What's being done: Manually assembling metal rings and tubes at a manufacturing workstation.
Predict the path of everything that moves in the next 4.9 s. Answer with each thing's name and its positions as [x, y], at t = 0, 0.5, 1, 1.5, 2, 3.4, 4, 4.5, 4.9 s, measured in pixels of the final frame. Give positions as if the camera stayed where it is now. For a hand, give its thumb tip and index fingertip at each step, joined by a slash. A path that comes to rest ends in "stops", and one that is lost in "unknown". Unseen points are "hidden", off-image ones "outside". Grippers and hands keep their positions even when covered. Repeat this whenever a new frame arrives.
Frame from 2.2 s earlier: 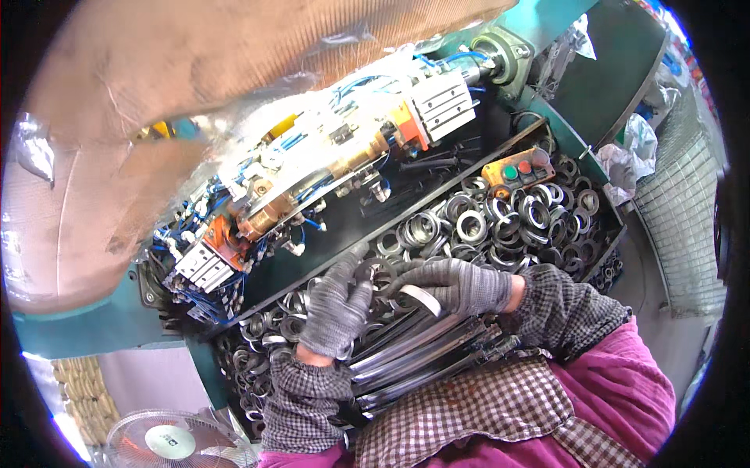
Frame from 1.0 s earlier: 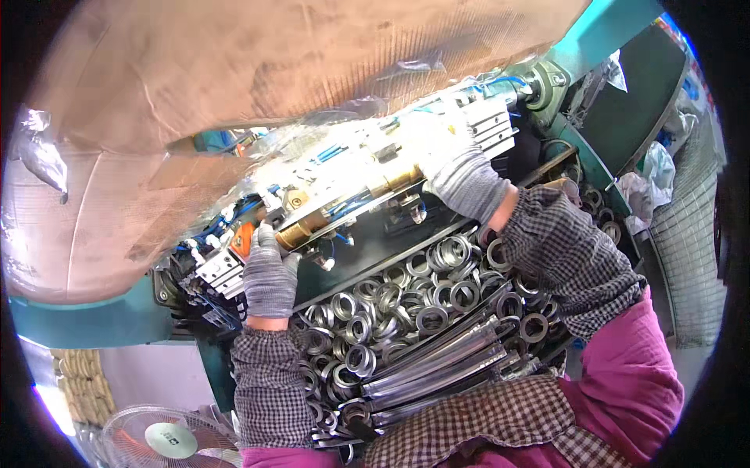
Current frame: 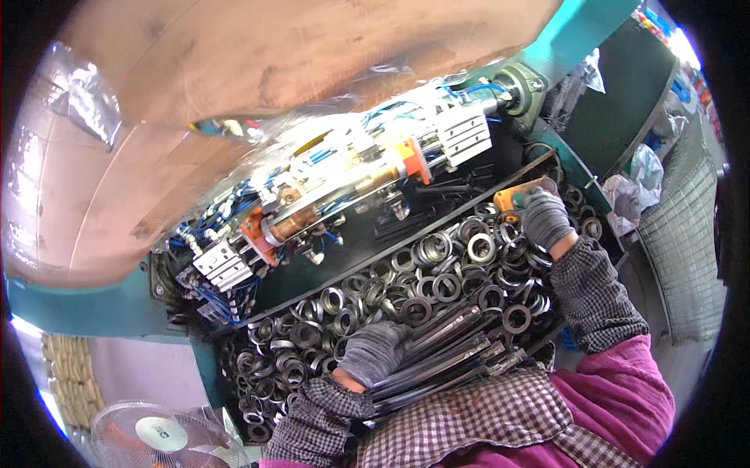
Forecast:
steel ring: hidden hidden hidden hidden hidden [373, 314] [431, 335] [413, 319] [355, 288]
steel ring: hidden hidden hidden hidden hidden [456, 265] [463, 305] [435, 299] hidden
long flat metal strip: hidden hidden [503, 280] [484, 232] [373, 209] [343, 209] stops
left hand: [409, 343]/[406, 333] [403, 348]/[403, 328] [428, 333]/[424, 314] [406, 327]/[410, 313] [429, 347]/[438, 324] [378, 302]/[376, 287] [436, 373]/[424, 298] [423, 352]/[412, 289] [277, 255]/[259, 220]
right hand: [524, 216]/[527, 210] [520, 209]/[522, 205] [489, 276]/[471, 274] [490, 201]/[470, 234] [356, 212]/[343, 215] [463, 261]/[456, 245] [445, 323]/[426, 307] [449, 335]/[414, 277] [417, 190]/[400, 156]

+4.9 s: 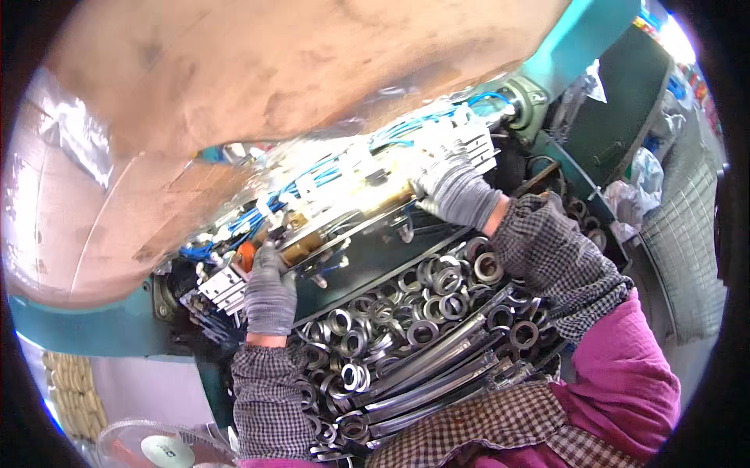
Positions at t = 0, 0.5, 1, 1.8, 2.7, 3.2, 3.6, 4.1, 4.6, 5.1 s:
steel ring: [370, 312] [316, 279] [280, 254] hidden hidden hidden hidden hidden hidden hidden
steel ring: hidden hidden hidden hidden hidden hidden hidden [433, 325] [410, 329] [330, 283]
steel ring: hidden hidden hidden hidden hidden hidden [453, 308] [453, 331] [427, 303] hidden
long flat metal strip: hidden hidden hidden [515, 330] [361, 229] stops
shiny metal tube: hidden hidden hidden hidden hidden [357, 201] [344, 215] stops
left hand: [288, 275]/[269, 240] [295, 265]/[266, 225] [423, 353]/[418, 340] [432, 356]/[432, 336] [394, 359]/[399, 346] [360, 239]/[352, 217] [400, 334]/[400, 321] [440, 349]/[416, 302] [422, 356]/[403, 297] [284, 271]/[262, 235]
right hand: [429, 209]/[411, 175] [421, 201]/[403, 159] [527, 231]/[527, 221] [511, 350]/[498, 351] [368, 254]/[373, 262] [459, 270]/[455, 262] [460, 301]/[450, 289] [448, 322]/[436, 320] [439, 332]/[417, 279] [410, 204]/[389, 163]

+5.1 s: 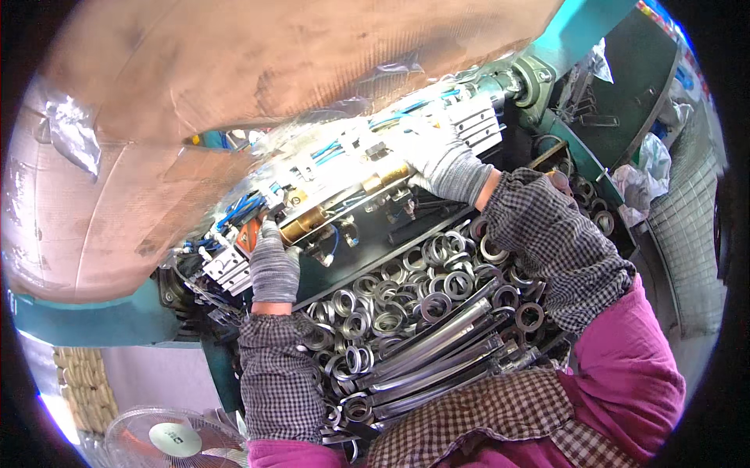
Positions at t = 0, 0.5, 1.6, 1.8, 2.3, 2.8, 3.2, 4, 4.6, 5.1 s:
steel ring: [333, 260] [284, 229] hidden hidden hidden hidden hidden hidden hidden hidden
steel ring: hidden hidden hidden hidden hidden hidden hidden [421, 295] [396, 293] [335, 258]
steel ring: hidden hidden hidden hidden hidden hidden [459, 278] [448, 294] [435, 273] hidden
long flat metal strip: hidden hidden [471, 292] [491, 263] [357, 208] [377, 198] stops
shiny metal tube: hidden hidden hidden hidden hidden [402, 217] [352, 194] stops
left hand: [289, 251]/[266, 216] [422, 333]/[418, 323] [421, 319]/[427, 304] [440, 338]/[438, 309] [435, 341]/[446, 320] [362, 249]/[370, 232] [362, 253]/[354, 233] [422, 316]/[406, 269] [387, 313]/[377, 264] [302, 251]/[272, 215]
right hand: [413, 182]/[391, 142] [527, 213]/[532, 201] [483, 359]/[474, 332] [470, 258]/[459, 263] [362, 205]/[358, 220] [439, 287]/[436, 277] [460, 275]/[449, 262] [443, 290]/[423, 279] [449, 294]/[421, 236] [419, 175]/[402, 140]

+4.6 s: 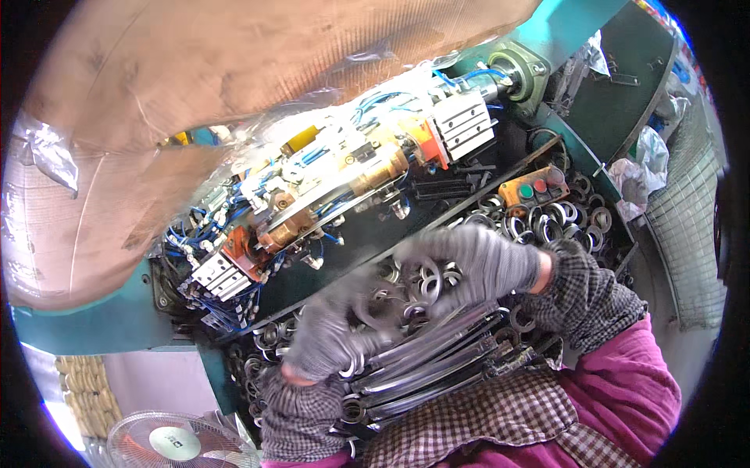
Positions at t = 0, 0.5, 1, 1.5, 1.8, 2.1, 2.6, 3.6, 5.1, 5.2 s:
steel ring: [380, 304] [315, 268] [266, 238] [266, 238] hidden hidden hidden hidden hidden hidden
steel ring: hidden hidden hidden hidden hidden hidden hidden [372, 308] [274, 238] [272, 236]
long flat metal strip: hidden hidden hidden [457, 301] [500, 296] [392, 230] [347, 206] stops
shiny metal tube: hidden hidden hidden hidden hidden hidden [376, 241] [335, 197] stops
left hand: [372, 323]/[360, 271] [285, 257]/[252, 221] [423, 336]/[421, 322] [431, 337]/[430, 319] [416, 331]/[415, 321] [421, 345]/[435, 325] [346, 266]/[349, 252] [364, 309]/[368, 293] [313, 269]/[293, 229] [330, 278]/[317, 237]
right hand: [437, 301]/[406, 241] [404, 174]/[385, 137] [521, 207]/[525, 192] [460, 289]/[450, 277] [488, 299]/[475, 308] [385, 224]/[375, 224] [438, 255]/[447, 251] [439, 289]/[428, 280] [421, 175]/[406, 143] [432, 181]/[418, 146]

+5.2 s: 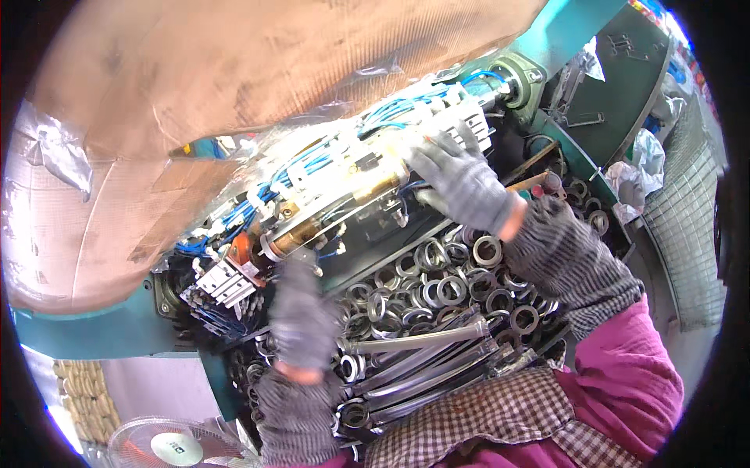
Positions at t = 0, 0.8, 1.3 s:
long flat metal strip: [416, 339] [436, 302] [476, 252]
left hand: [326, 291]/[311, 251] [421, 329]/[418, 314] [414, 347]/[415, 337]
right hand: [425, 190]/[409, 155] [459, 302]/[446, 264] [463, 247]/[448, 261]

